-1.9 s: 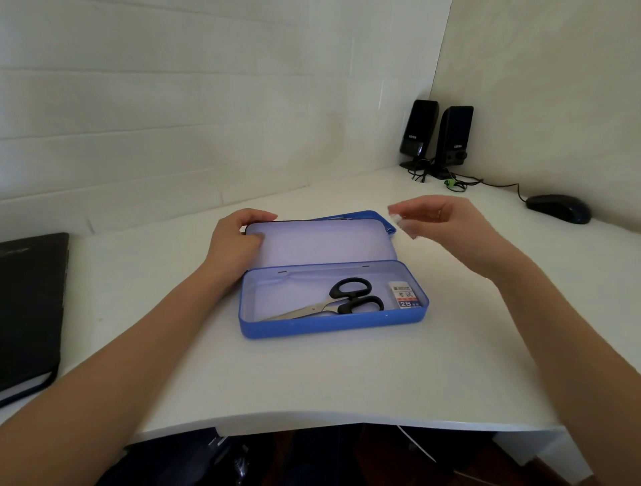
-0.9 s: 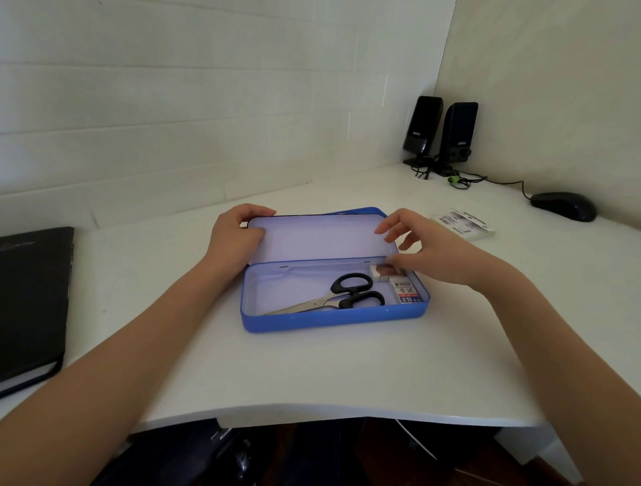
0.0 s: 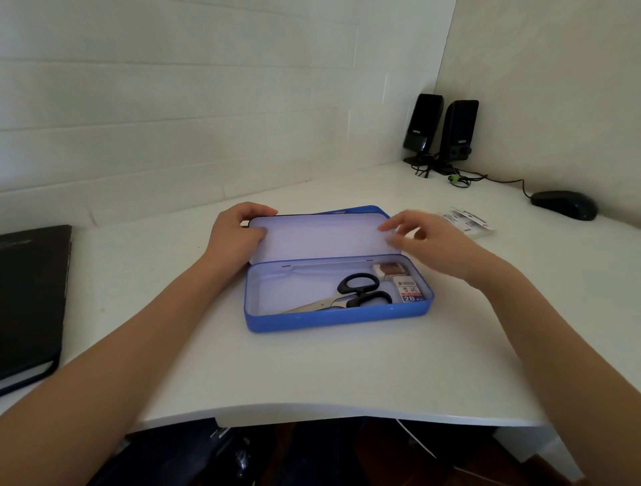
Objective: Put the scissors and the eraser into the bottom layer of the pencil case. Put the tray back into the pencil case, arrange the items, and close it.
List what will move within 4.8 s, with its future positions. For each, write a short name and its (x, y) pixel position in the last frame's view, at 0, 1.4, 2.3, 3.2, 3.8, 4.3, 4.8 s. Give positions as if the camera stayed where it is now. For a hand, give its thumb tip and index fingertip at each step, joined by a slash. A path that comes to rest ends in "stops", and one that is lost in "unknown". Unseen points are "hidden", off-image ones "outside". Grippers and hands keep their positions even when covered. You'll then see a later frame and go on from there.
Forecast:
blue hinged pencil case: (335, 275) (332, 272) (336, 272) (333, 275) (335, 274) (292, 263) (274, 254)
white packet of sticky notes: (466, 222) (296, 291) (287, 291) (291, 294) (242, 275) stops
black-handled scissors: (345, 297) (345, 297) (345, 297) (361, 294) (315, 274) stops
blue tray of pens and pencils: (355, 213) (355, 213) (355, 213) (355, 213) (355, 213) (366, 226) (383, 203)
left hand: (258, 233)/(276, 213) (254, 231)/(277, 213) (256, 229)/(276, 213) (327, 262)/(333, 281) (266, 227)/(260, 214) (214, 214)/(230, 203) (186, 217)/(200, 203)
right hand: (385, 234)/(379, 227) (303, 306)/(283, 274) (348, 214)/(324, 234) (344, 259)/(340, 286) (395, 234)/(385, 232) (396, 237)/(397, 236) (439, 211)/(433, 211)

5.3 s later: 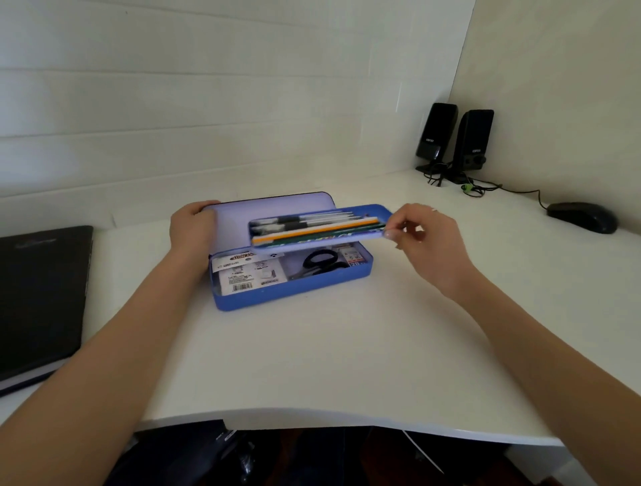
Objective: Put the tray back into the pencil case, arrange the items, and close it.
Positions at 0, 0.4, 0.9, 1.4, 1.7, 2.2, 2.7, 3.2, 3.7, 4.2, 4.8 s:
blue hinged pencil case: (286, 253) (290, 248) (312, 248) (338, 264) (346, 272) stops
blue tray of pens and pencils: (319, 226) (292, 258) (315, 259) (343, 289) stops
clear gel pen with black cap: (302, 217) (302, 217) (302, 217) (302, 217) (302, 217) (327, 267) (325, 267) (329, 266) stops
clear gel pen with black cap: (304, 222) (304, 222) (304, 222) (304, 222) (304, 222) (304, 222) (304, 222) (304, 222) (304, 222) (304, 222) (332, 274)
left hand: (211, 217)/(222, 202) (222, 200)/(229, 203) (259, 205)/(238, 194) (278, 214)/(287, 205) (282, 227)/(294, 214) (284, 268)/(286, 264) (284, 257)/(284, 257) (285, 255)/(288, 257) stops
right hand: (389, 231)/(387, 232) (364, 268)/(367, 268) (373, 256)/(365, 244) (404, 220)/(406, 234) (412, 208)/(424, 220) (379, 271)/(374, 271) (375, 271)/(369, 269) (372, 273)/(383, 275) (372, 270)/(398, 273) (377, 281)/(380, 277) (373, 282)/(392, 289)

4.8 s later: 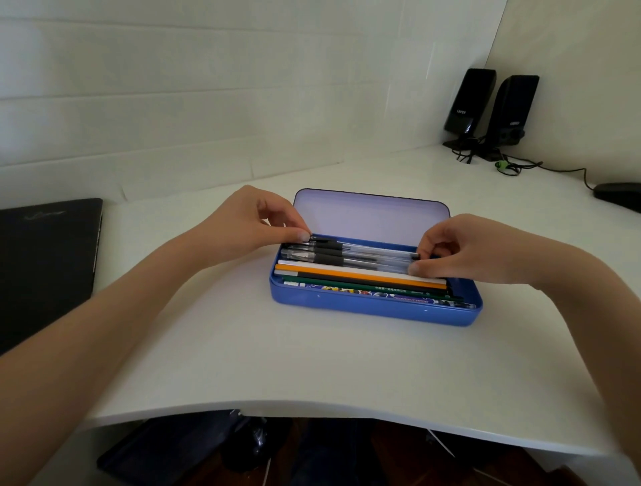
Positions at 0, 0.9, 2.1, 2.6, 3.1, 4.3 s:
left hand: (309, 236)/(309, 233) (308, 243)/(311, 239) (307, 240)/(312, 239) (306, 233)/(312, 236) (302, 231)/(309, 232) (297, 222)/(304, 225)
right hand: (402, 266)/(423, 274) (406, 271)/(421, 271) (402, 270)/(416, 277) (402, 261)/(422, 272) (400, 267)/(422, 270) (409, 288)/(434, 274)

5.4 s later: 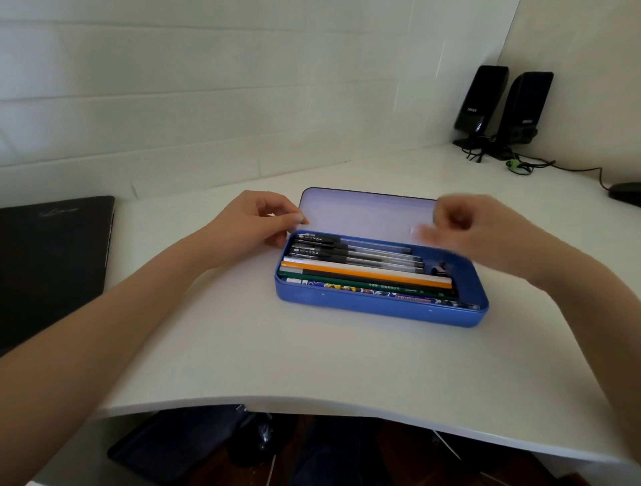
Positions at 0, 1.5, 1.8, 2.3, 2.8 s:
blue hinged pencil case: (380, 260) (378, 282) (378, 277) (221, 228) (180, 195)
left hand: (301, 217)/(307, 223) (339, 232)/(350, 226) (350, 298)/(365, 245) (204, 239)/(205, 218) (164, 207)/(163, 197)
right hand: (403, 232)/(447, 235) (389, 216)/(431, 251) (406, 318)/(397, 262) (260, 233)/(238, 206) (221, 200)/(197, 172)

